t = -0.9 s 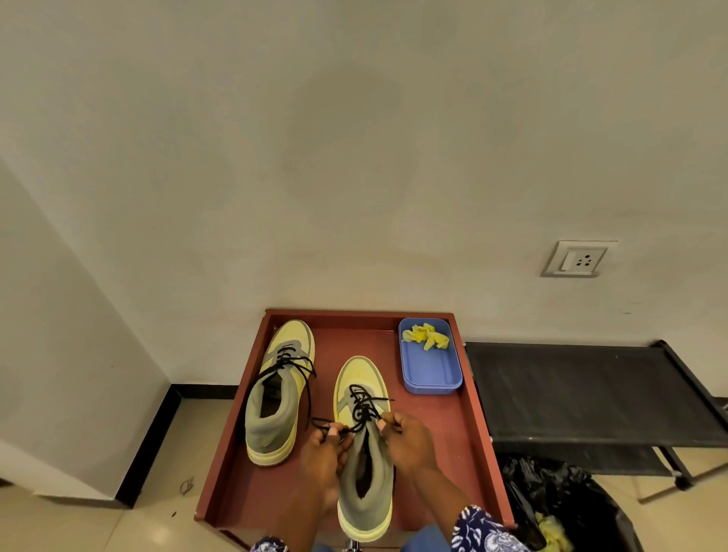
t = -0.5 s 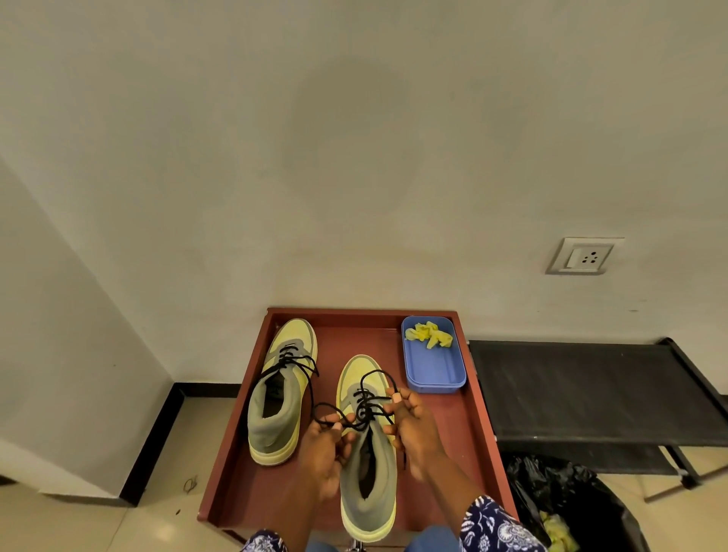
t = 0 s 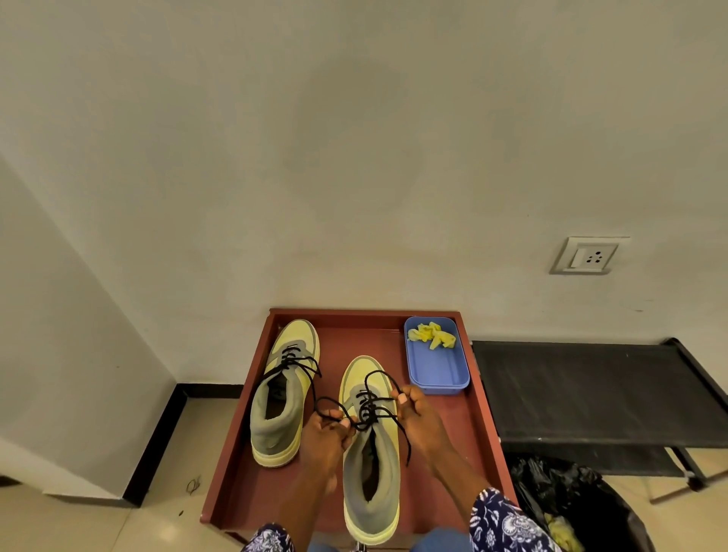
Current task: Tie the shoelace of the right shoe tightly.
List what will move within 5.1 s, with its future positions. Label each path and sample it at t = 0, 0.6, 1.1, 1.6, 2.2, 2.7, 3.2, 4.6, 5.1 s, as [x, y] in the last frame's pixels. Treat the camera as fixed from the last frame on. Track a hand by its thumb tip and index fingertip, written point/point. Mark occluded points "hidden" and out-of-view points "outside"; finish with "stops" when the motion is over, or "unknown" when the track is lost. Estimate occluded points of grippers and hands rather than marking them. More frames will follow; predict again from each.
yellow and grey sneaker: [370, 448] [370, 448] [370, 448] [370, 448] [370, 448] [370, 448] [369, 443] [339, 392] [339, 392]
yellow and grey sneaker: [284, 392] [284, 392] [284, 392] [284, 392] [284, 392] [284, 392] [284, 392] [282, 377] [285, 390]
black shoelace: [367, 417] [367, 417] [367, 420] [368, 413] [372, 418] [373, 418] [372, 414] [341, 363] [342, 364]
left hand: [344, 425]/[342, 419] [342, 424]/[339, 418] [315, 433]/[316, 416] [363, 419]/[366, 408] [348, 437]/[351, 433] [340, 441]/[352, 453] [374, 454]/[365, 444] [290, 377]/[281, 368] [273, 401]/[262, 395]
right hand: [399, 397]/[388, 395] [402, 398]/[393, 401] [408, 414]/[411, 396] [385, 419]/[370, 402] [393, 435]/[394, 425] [398, 455]/[390, 439] [377, 445]/[387, 438] [346, 396]/[360, 386] [343, 397]/[358, 388]

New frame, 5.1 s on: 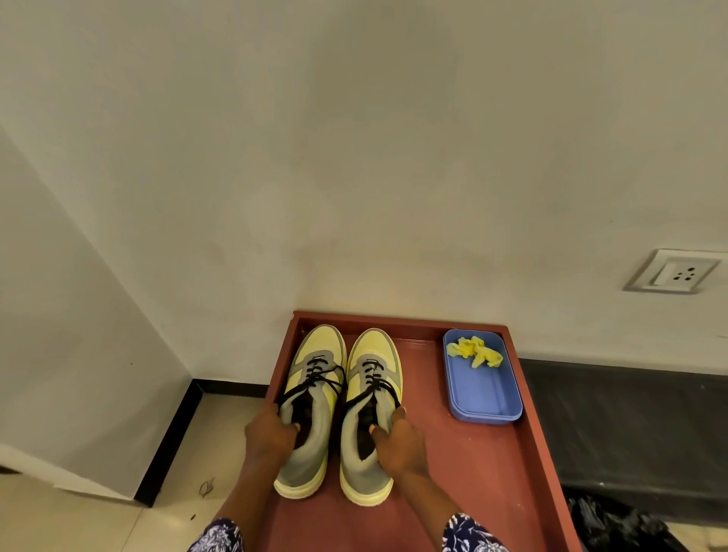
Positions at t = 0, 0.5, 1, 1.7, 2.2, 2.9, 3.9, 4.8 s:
yellow and grey sneaker: [371, 415] [380, 431] [394, 457] [438, 432] [548, 451] [668, 451] [646, 431] [636, 436]
yellow and grey sneaker: [311, 410] [324, 428] [334, 458] [371, 443] [475, 455] [605, 445] [597, 425] [591, 427]
black shoelace: [375, 384] [384, 398] [399, 421] [442, 388] [558, 402] [686, 411] [658, 405] [647, 411]
left hand: [297, 424]/[284, 413] [302, 450]/[307, 435] [313, 490]/[319, 476] [341, 463]/[349, 448] [442, 467]/[448, 444] [571, 455]/[566, 439] [579, 438]/[571, 426] [581, 442]/[565, 422]
right hand: [375, 423]/[391, 411] [393, 442]/[404, 422] [404, 474]/[420, 441] [471, 446]/[460, 423] [600, 467]/[578, 432] outside/[697, 441] [693, 454]/[676, 424] [681, 455]/[667, 428]

